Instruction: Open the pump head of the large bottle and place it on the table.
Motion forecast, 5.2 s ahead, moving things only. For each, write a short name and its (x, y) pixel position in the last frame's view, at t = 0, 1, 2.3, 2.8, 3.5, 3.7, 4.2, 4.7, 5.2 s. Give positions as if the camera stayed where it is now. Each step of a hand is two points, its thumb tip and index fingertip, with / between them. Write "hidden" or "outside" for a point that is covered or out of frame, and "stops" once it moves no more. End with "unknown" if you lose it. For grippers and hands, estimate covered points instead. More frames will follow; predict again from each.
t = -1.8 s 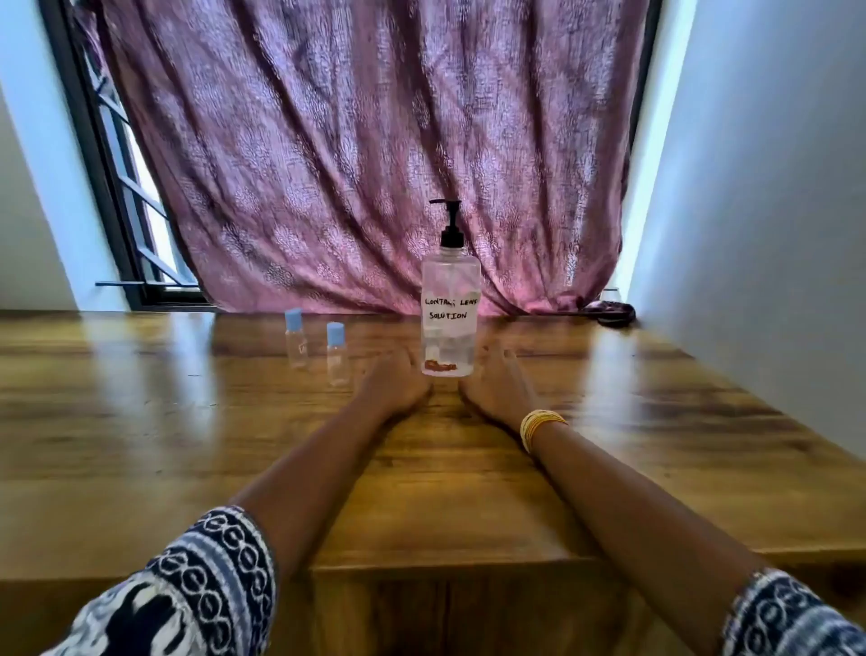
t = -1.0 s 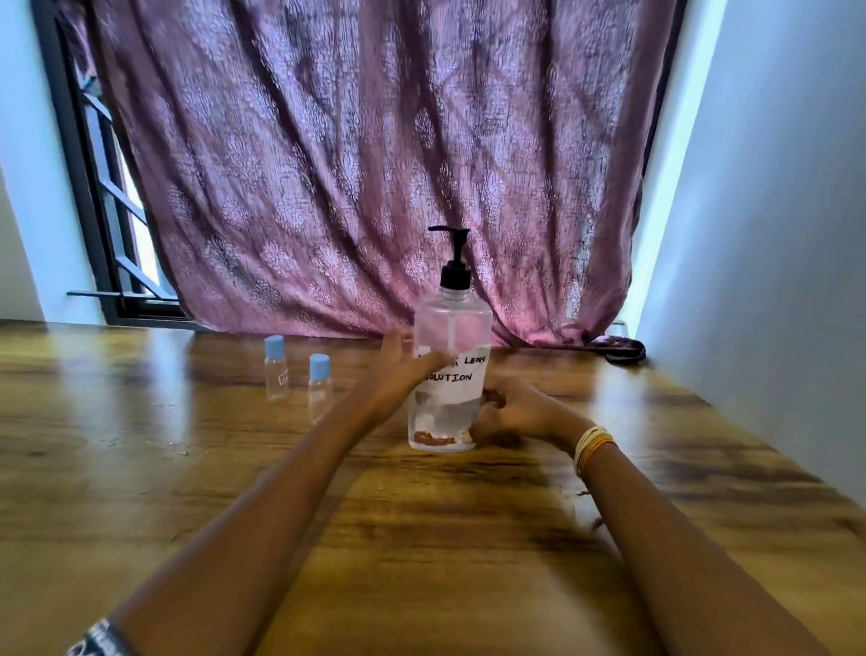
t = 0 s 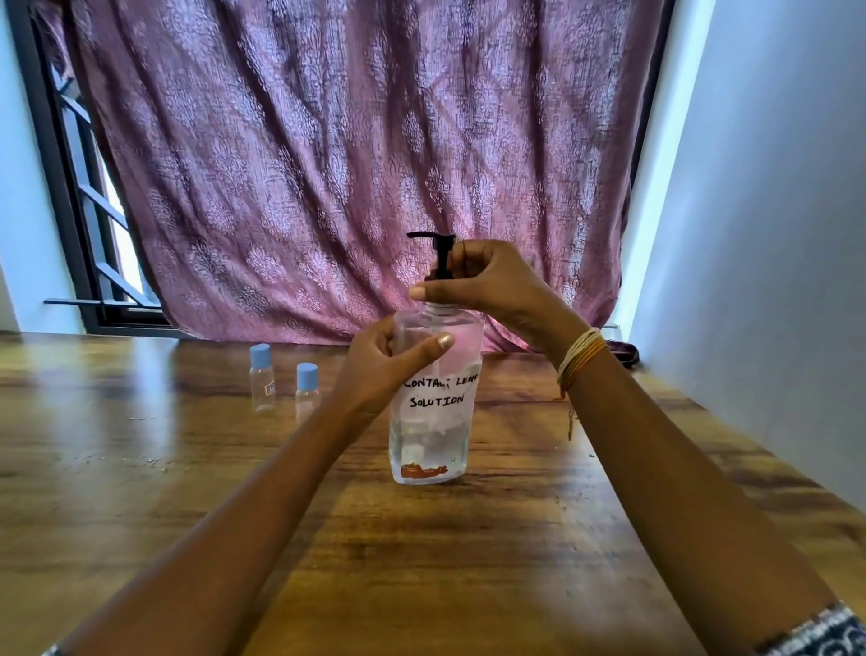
large clear labeled solution bottle: (434, 396) (437, 405) (438, 403) (439, 404) (441, 404) (440, 405) (446, 414) (439, 400) (439, 400)
black pump head with tube: (440, 280) (442, 288) (445, 281) (446, 282) (462, 199) (485, 159) (684, 181) (738, 338) (671, 475)
left hand: (448, 340)/(443, 327) (450, 345)/(451, 338) (453, 342)/(455, 332) (454, 344)/(457, 328) (463, 348)/(446, 340) (458, 351)/(444, 343) (465, 380)/(411, 281) (518, 453)/(518, 385) (561, 526)/(554, 495)
right hand: (419, 300)/(445, 288) (437, 304)/(433, 260) (438, 296)/(441, 264) (442, 294)/(439, 262) (447, 205)/(443, 195) (472, 158)/(469, 146) (657, 169)/(694, 151) (729, 340)/(759, 333) (670, 505)/(660, 482)

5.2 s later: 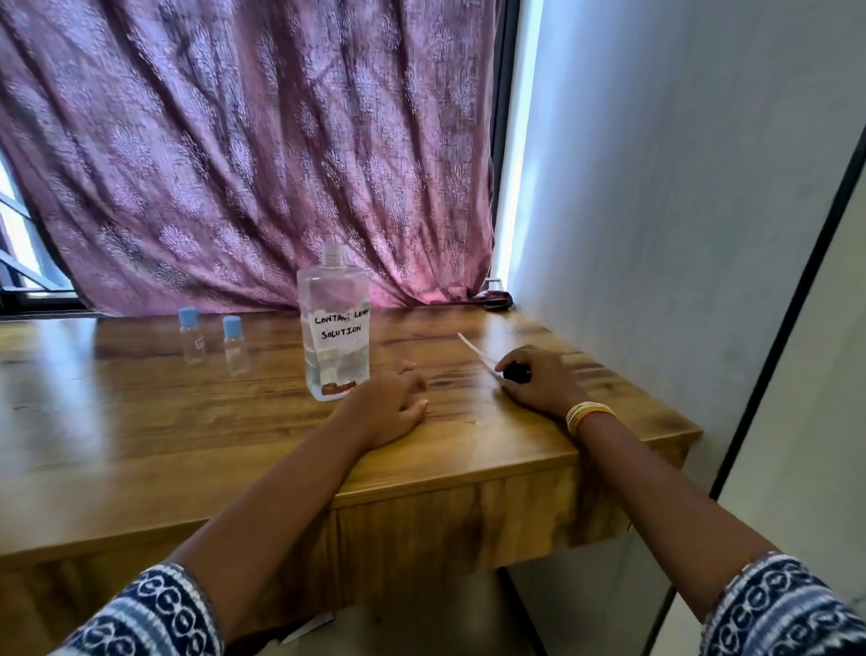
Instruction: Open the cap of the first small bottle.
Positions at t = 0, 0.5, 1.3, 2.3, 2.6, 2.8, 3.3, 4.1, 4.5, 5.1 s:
large clear labeled solution bottle: (336, 329) (336, 329) (401, 312) stops
small clear bottle: (237, 357) (237, 357) (237, 357) (239, 351) (307, 352) (332, 359) (322, 367) (319, 364) (313, 365) (308, 362)
small light blue cap: (233, 327) (233, 327) (233, 327) (234, 326) (305, 328) (330, 324) (320, 333) (315, 331) (311, 332) (320, 319)
left hand: (426, 401)/(425, 386) (360, 369)/(364, 368) (321, 401)/(326, 379) (260, 346)/(225, 342) (325, 346)/(315, 348) (347, 356)/(337, 352) (322, 375)/(327, 360) (320, 376)/(325, 359) (318, 375)/(318, 361) (311, 378)/(315, 363)
right hand: (504, 386)/(499, 373) (416, 370)/(418, 335) (370, 353)/(414, 318) (281, 379)/(289, 365) (321, 343)/(320, 324) (311, 336)/(321, 326) (313, 347)/(305, 319) (314, 338)/(315, 319) (312, 341)/(312, 321) (321, 328)/(324, 316)

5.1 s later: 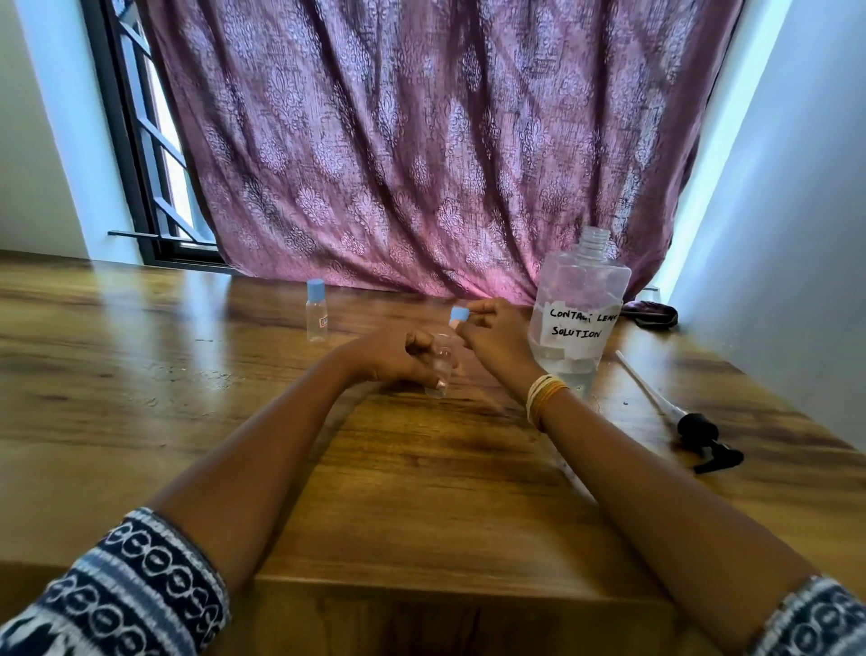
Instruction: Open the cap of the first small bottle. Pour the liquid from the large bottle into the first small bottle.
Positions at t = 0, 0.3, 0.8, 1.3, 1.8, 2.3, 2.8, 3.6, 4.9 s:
large clear labeled solution bottle: (576, 323) (576, 323) (576, 323) (569, 326) (564, 316) (551, 325) (554, 323) (555, 319) (560, 315)
small clear bottle: (440, 368) (433, 364) (445, 371) (465, 373) (467, 369) (474, 376) stops
small light blue cap: (459, 317) (458, 343) stops
left hand: (442, 388)/(449, 371) (432, 389)/(448, 368) (451, 392)/(457, 355) (481, 387)/(466, 353) (465, 370)/(474, 352) (479, 357)/(483, 350) stops
right hand: (457, 326)/(462, 312) (456, 351)/(454, 339) (489, 400)/(494, 379) (567, 296)/(614, 263) (533, 306)/(570, 264) (516, 356)/(528, 294) (516, 351)/(522, 299) (510, 345)/(519, 297) (508, 340)/(519, 294)

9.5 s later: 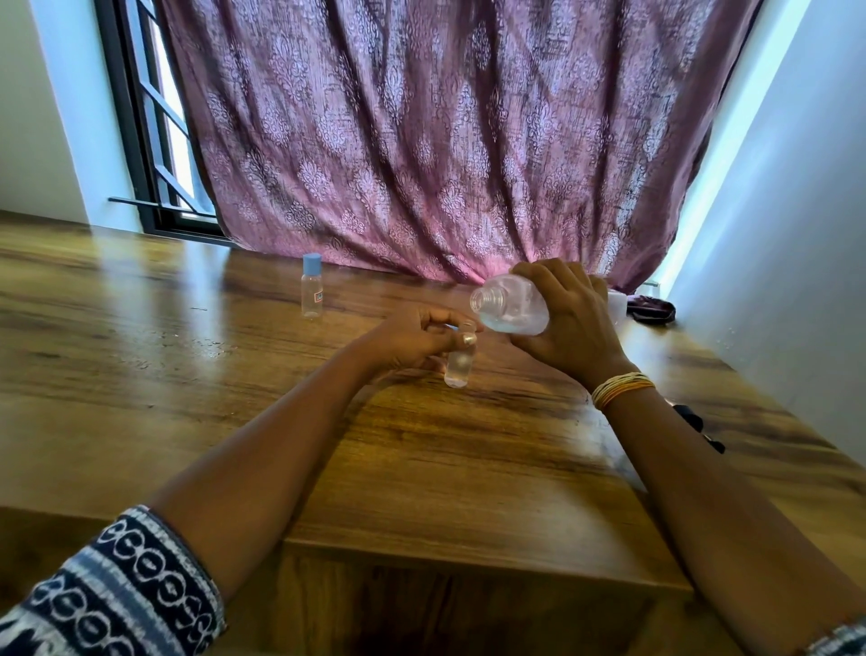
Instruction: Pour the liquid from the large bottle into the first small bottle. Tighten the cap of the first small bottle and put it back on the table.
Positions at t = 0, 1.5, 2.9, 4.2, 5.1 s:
large clear labeled solution bottle: (544, 304) (570, 300) stops
small clear bottle: (460, 360) (460, 356) (435, 346) (446, 352) (446, 353)
small light blue cap: (451, 327) (451, 327) (473, 307) (452, 312) (452, 314)
left hand: (471, 342)/(479, 332) (448, 374)/(457, 349) (438, 340)/(437, 329) (452, 348)/(450, 338) (450, 349)/(452, 344)
right hand: (503, 329)/(517, 276) (547, 366)/(562, 312) (467, 300)/(464, 299) (454, 327)/(451, 292) (450, 334)/(446, 297)

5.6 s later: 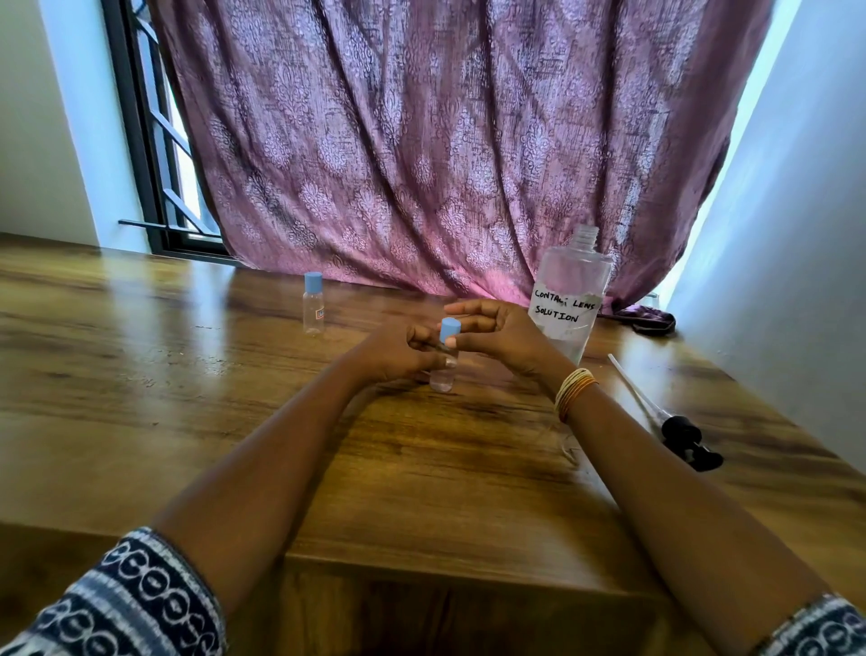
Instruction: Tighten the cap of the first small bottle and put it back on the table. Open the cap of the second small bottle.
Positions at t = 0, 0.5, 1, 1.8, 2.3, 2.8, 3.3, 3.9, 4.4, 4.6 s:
small clear bottle: (444, 369) (444, 368) (446, 368) (440, 321) stops
small light blue cap: (451, 330) (451, 330) (451, 331) (444, 292) stops
small clear bottle: (314, 312) (314, 312) (314, 312) (314, 312) (314, 312) (314, 304) (411, 338) (462, 362) stops
small light blue cap: (314, 283) (314, 283) (314, 283) (314, 283) (314, 283) (315, 281) (418, 309) (466, 326) stops
left hand: (445, 363)/(446, 356) (447, 364)/(449, 354) (437, 388)/(446, 361) (414, 359)/(416, 342) (368, 331)/(374, 330) (341, 311)/(302, 313) (422, 351)/(409, 344) (467, 373)/(466, 364) (466, 370)/(469, 362) (466, 368)/(462, 359)
right hand: (447, 348)/(445, 313) (448, 343)/(438, 316) (442, 376)/(439, 330) (433, 342)/(444, 329) (452, 372)/(450, 364) (449, 371)/(446, 363) (458, 362)/(450, 354) (446, 335)/(460, 330) (458, 335)/(456, 319) (469, 332)/(462, 307)

